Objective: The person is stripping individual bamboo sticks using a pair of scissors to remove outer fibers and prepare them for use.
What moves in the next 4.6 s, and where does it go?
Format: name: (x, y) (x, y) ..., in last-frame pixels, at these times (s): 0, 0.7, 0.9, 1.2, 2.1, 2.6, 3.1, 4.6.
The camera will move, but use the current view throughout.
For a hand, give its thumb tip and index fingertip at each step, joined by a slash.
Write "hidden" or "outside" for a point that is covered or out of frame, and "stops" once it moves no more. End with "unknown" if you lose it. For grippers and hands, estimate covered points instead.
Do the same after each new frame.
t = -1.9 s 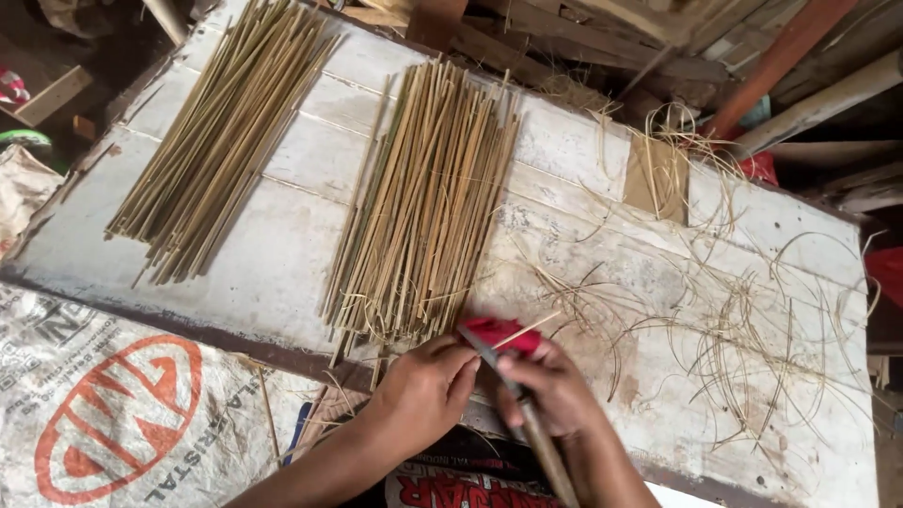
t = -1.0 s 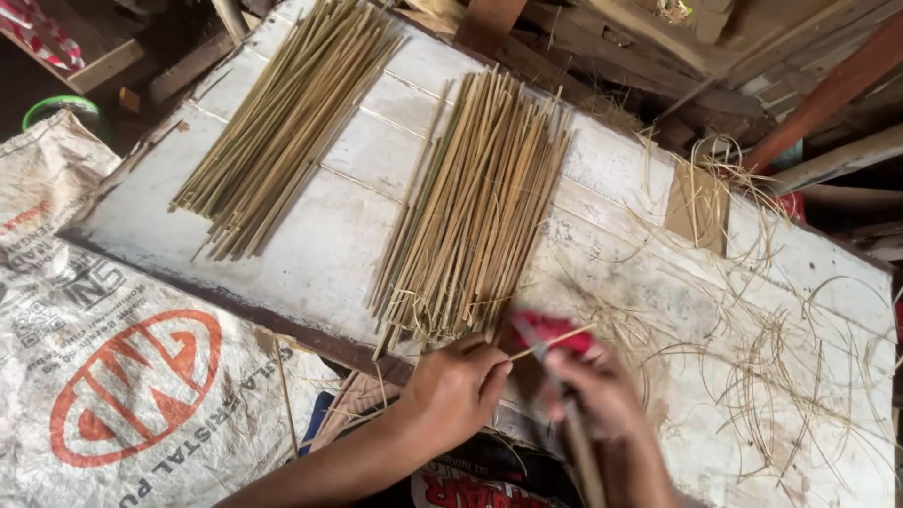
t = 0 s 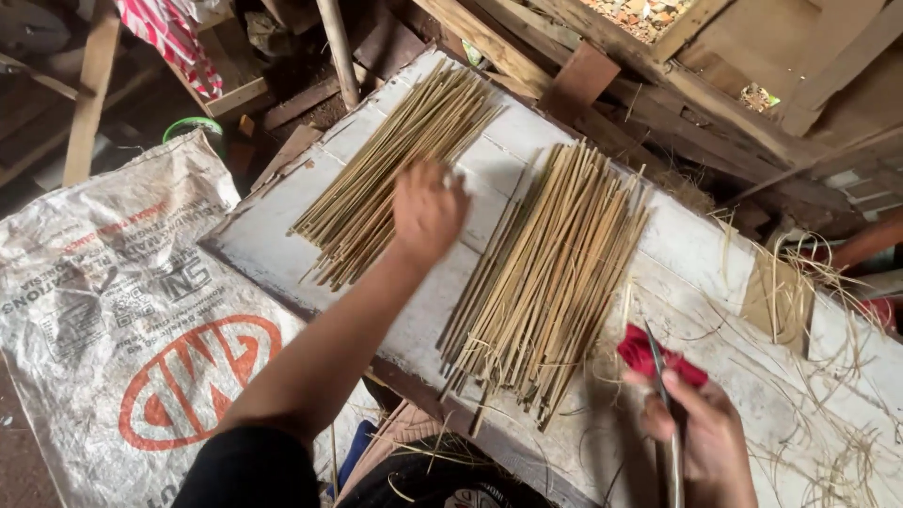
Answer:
long-handled knife: (672, 423) outside outside outside outside outside outside outside
thin bamboo stick: hidden hidden (696, 423) (675, 436) (750, 438) (747, 430) (730, 426) (743, 428)
left hand: (453, 186)/(449, 180) (542, 291)/(543, 286) (605, 434)/(600, 442) (618, 440)/(616, 437) (617, 447)/(614, 454) (617, 457)/(616, 463) (608, 457)/(602, 465) (621, 444)/(625, 440)
right hand: (666, 375)/(645, 369) (738, 467)/(708, 419) (735, 452)/(692, 434) (668, 455)/(641, 400) (721, 433)/(690, 421) (669, 461)/(652, 427) (608, 477)/(603, 467) (705, 424)/(703, 426)

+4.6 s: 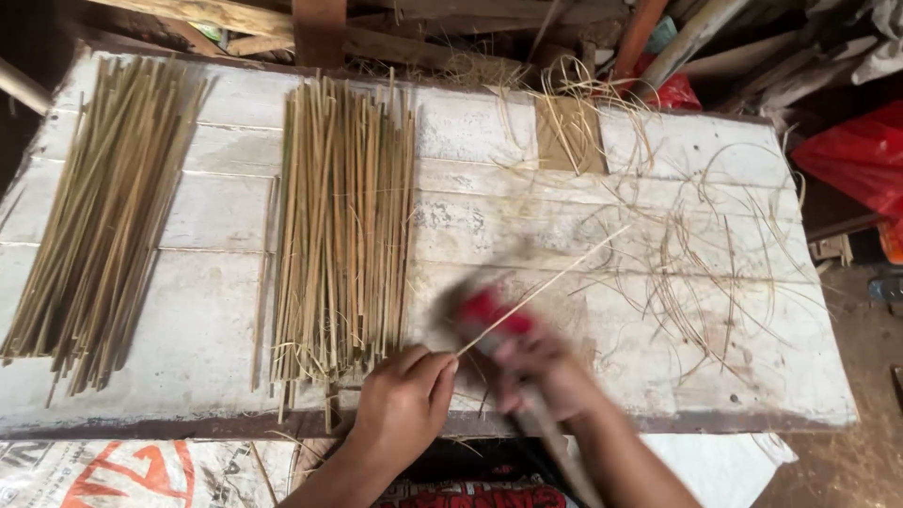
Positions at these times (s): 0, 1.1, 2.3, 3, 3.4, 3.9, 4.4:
long-handled knife: (536, 416) (642, 392) (703, 421) (613, 388) (599, 389) (680, 355) (643, 381)
thin bamboo stick: (540, 291) (505, 352) hidden (491, 342) (523, 330) (503, 329) (514, 327)
left hand: (447, 369)/(452, 363) (441, 395)/(446, 405) outside (470, 340)/(502, 332) (427, 388)/(428, 361) (404, 397)/(413, 401) (427, 410)/(436, 411)
right hand: (520, 302)/(514, 307) (609, 321)/(592, 272) (722, 375)/(703, 355) (611, 323)/(585, 296) (586, 327)/(560, 287) (658, 276)/(651, 260) (608, 309)/(600, 285)

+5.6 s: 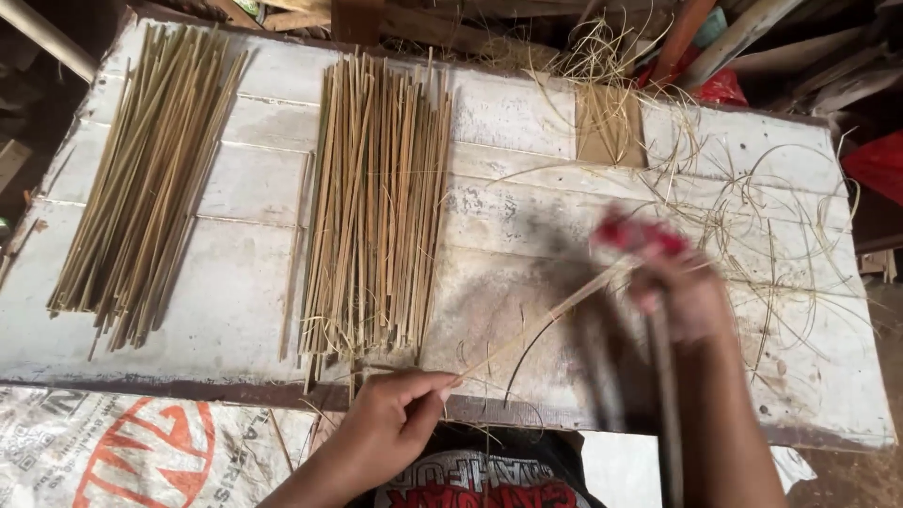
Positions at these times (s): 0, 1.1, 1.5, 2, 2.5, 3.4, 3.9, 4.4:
long-handled knife: (662, 360) (529, 410) (549, 399) (611, 347) (575, 319) (584, 375) (532, 407) (526, 402)
thin bamboo stick: (543, 320) (502, 342) (494, 339) hidden hidden hidden hidden hidden
thin bamboo stick: (295, 254) (295, 254) (295, 254) (295, 254) (295, 254) (434, 290) (540, 318) (562, 272)
left hand: (441, 403)/(461, 378) (461, 381)/(472, 378) (454, 375)/(456, 381) (387, 337)/(391, 356) (199, 140)/(151, 99) (397, 293)/(399, 298) (475, 368)/(480, 360) (464, 365)/(475, 364)
right hand: (641, 254)/(627, 248) (513, 352)/(501, 356) (517, 344)/(510, 329) (592, 300)/(573, 270) (572, 300)/(549, 281) (586, 322)/(553, 294) (513, 356)/(485, 335) (498, 352)/(484, 350)

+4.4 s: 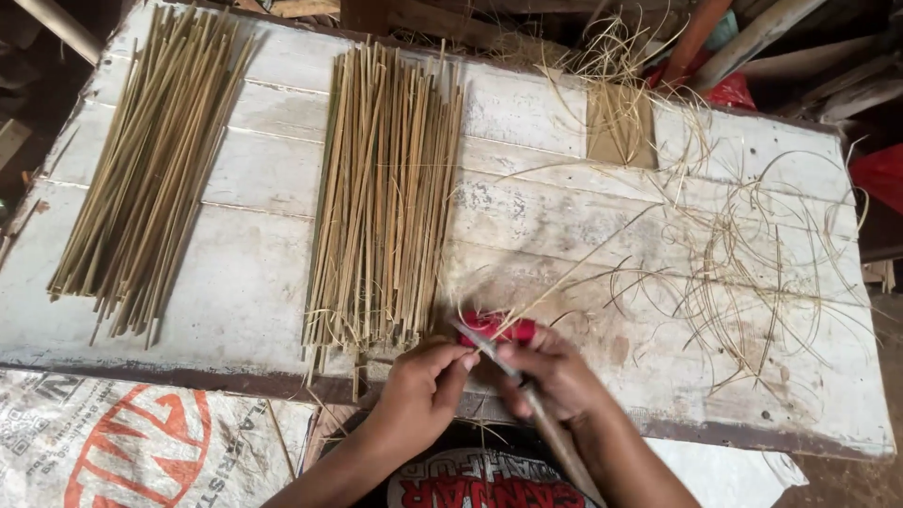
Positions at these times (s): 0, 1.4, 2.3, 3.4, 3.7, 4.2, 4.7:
long-handled knife: (531, 401) (526, 396) (519, 389) (524, 387) (678, 358) (572, 384) (536, 398)
thin bamboo stick: (571, 271) (534, 304) (533, 300) (525, 304) (504, 310) (436, 328) (526, 309)
left hand: (468, 362)/(480, 361) (465, 371)/(478, 374) (458, 350)/(467, 346) (455, 330)/(459, 334) (420, 359)/(420, 362) (494, 324)/(500, 314) (453, 360)/(462, 363)
right hand: (504, 350)/(489, 347) (501, 350)/(478, 339) (498, 348)/(480, 338) (500, 340)/(488, 328) (673, 287)/(655, 240) (566, 318)/(551, 298) (511, 340)/(501, 328)

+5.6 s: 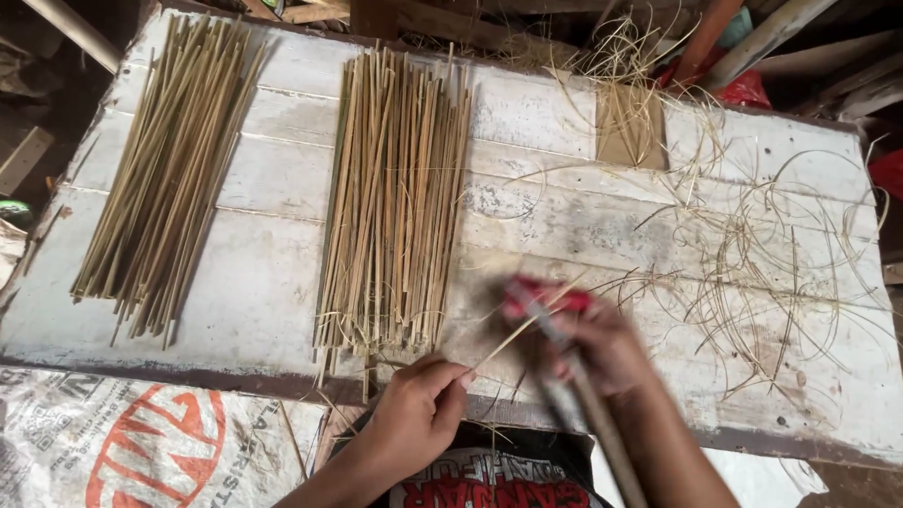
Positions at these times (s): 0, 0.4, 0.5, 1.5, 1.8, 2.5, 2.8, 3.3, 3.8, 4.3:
long-handled knife: (581, 388) (581, 401) (658, 348) (627, 370) (540, 407) (534, 294) (453, 285) (531, 320) (572, 354) (569, 361)
thin bamboo stick: (525, 325) (527, 323) (522, 335) (516, 324) (518, 327) (261, 219) (246, 214) (224, 207) (226, 177) hidden
left hand: (464, 383)/(476, 380) (461, 390)/(479, 370) (453, 398)/(471, 390) (452, 388)/(476, 393) (458, 387)/(476, 400) (247, 270)/(249, 270) (189, 228)/(192, 230) (328, 234)/(328, 246) (237, 217)/(233, 225) (330, 232)/(328, 251)
right hand: (548, 323)/(538, 320) (536, 337)/(513, 302) (619, 278)/(612, 251) (599, 292)/(570, 257) (506, 366)/(487, 354) (489, 219)/(465, 198) (390, 209)/(369, 197) (507, 268)/(489, 265) (558, 308)/(535, 302) (549, 312)/(530, 310)

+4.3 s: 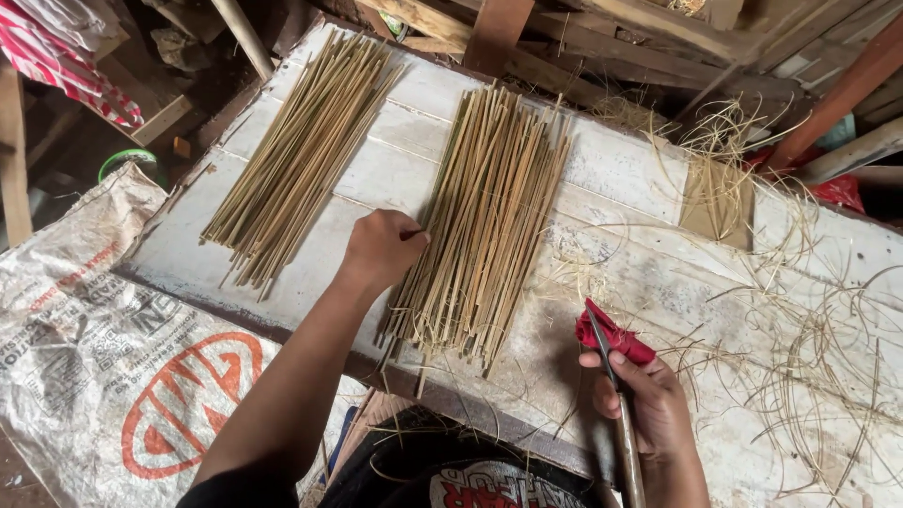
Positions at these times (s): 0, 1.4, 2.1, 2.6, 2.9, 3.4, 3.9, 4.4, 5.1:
long-handled knife: (624, 409) (628, 424) (621, 466) (607, 455) (785, 429) (705, 442) (645, 467) (589, 437) (750, 431)
thin bamboo stick: hidden (466, 187) (631, 344) (656, 335) (623, 352) (640, 333) (622, 350) (641, 348) (641, 360)
left hand: (424, 234)/(418, 250) (415, 250)/(422, 249) (544, 379)/(550, 367) (539, 392)/(550, 392) (517, 405)/(528, 402) (532, 400)/(546, 400) (530, 397)/(541, 388) (544, 386)/(551, 384) (528, 389)/(528, 394)
right hand: (613, 356)/(592, 350) (617, 370)/(600, 359) (603, 374)/(583, 343) (613, 346)/(604, 327) (767, 332)/(763, 291) (684, 345)/(675, 309) (633, 379)/(618, 388) (585, 384)/(563, 368) (738, 354)/(730, 310)

